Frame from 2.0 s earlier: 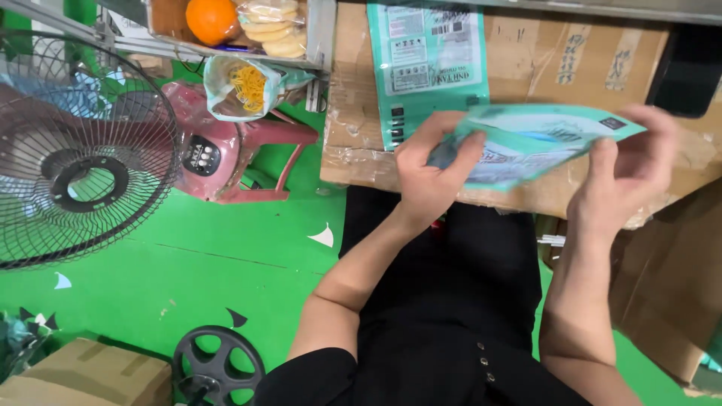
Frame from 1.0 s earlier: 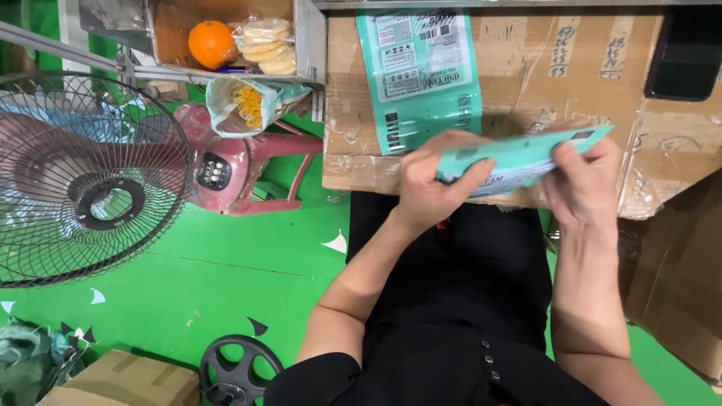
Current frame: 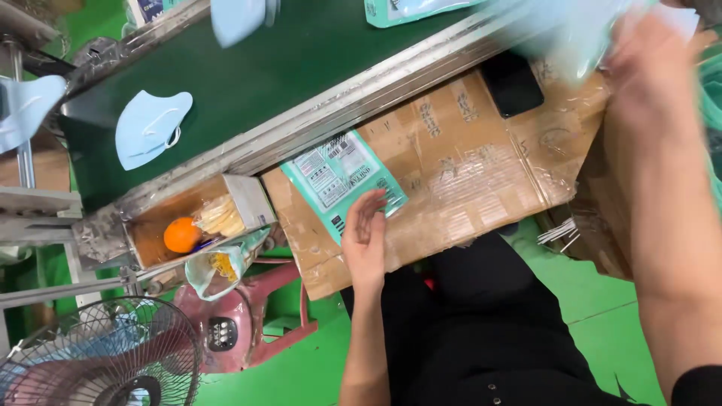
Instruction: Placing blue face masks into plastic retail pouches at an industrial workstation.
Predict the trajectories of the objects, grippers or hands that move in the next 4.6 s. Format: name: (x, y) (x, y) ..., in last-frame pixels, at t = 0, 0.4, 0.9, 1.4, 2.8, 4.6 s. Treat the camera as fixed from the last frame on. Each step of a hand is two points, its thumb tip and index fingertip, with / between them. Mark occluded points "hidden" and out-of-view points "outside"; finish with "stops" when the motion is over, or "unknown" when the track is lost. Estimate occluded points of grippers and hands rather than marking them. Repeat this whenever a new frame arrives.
left hand: (382, 217)/(373, 194) (338, 220)/(315, 206) (334, 224)/(314, 210) (329, 226)/(308, 215) (303, 191)/(273, 183) (246, 59)/(243, 45)
right hand: (592, 78)/(605, 81) (422, 179)/(411, 166) (391, 201)/(393, 162) (389, 200)/(389, 159) (346, 163)/(341, 126) (408, 132)/(395, 121)

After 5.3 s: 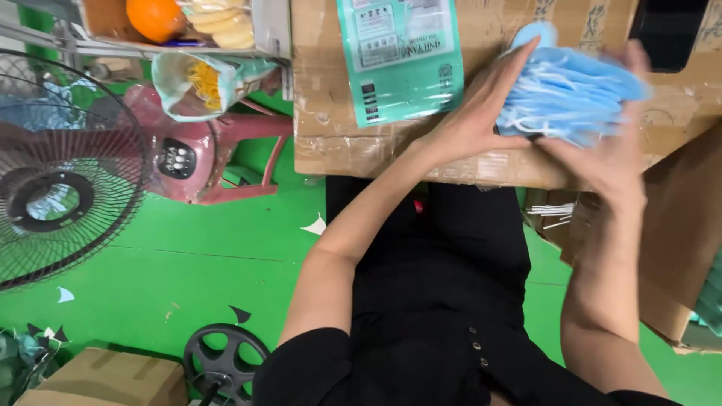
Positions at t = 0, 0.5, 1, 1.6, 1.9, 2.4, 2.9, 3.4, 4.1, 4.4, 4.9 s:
stack of blue face masks: (570, 92) (608, 108) (573, 115) (571, 112) (584, 117) (588, 79) (460, 85) (467, 118) (491, 107) (489, 78) (528, 120)
teal plastic mask pouch: (400, 51) (400, 51) (400, 51) (400, 51) (400, 51) (400, 51) (400, 36) (432, 36) (452, 55) (434, 35) (520, 114)
left hand: (534, 148)/(530, 41) (493, 100)/(485, 57) (537, 137)/(507, 48) (545, 152)/(541, 59) (549, 142)/(551, 62) (418, 82)/(420, 72) (419, 80)/(424, 64) (431, 81)/(426, 68) (464, 120)/(459, 103) (452, 103)/(443, 90) (510, 138)/(517, 90)
right hand: (557, 127)/(635, 56) (620, 118)/(633, 90) (564, 122)/(640, 63) (535, 144)/(642, 73) (551, 133)/(633, 73) (608, 102)/(635, 72) (478, 72)/(483, 49) (481, 104)/(499, 101) (510, 87)/(557, 55) (490, 127)/(482, 111) (521, 140)/(536, 113)

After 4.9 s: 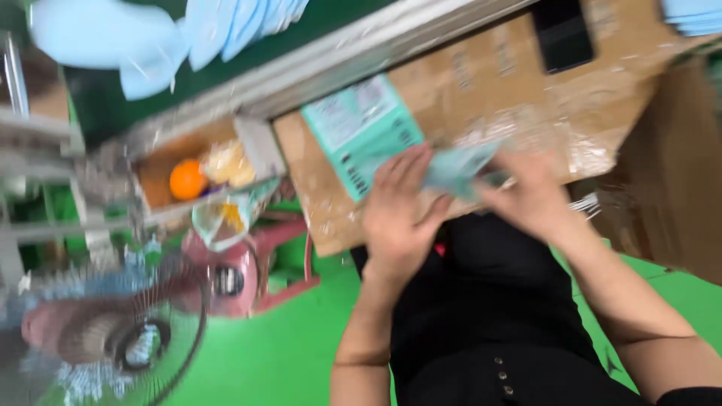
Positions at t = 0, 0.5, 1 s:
stack of blue face masks: (460, 173) (450, 190) (450, 195)
left hand: (445, 193)/(429, 161) (380, 177)/(378, 168) (415, 182)/(411, 173)
right hand: (472, 185)/(473, 161) (490, 128)/(493, 124) (464, 169)/(466, 161)

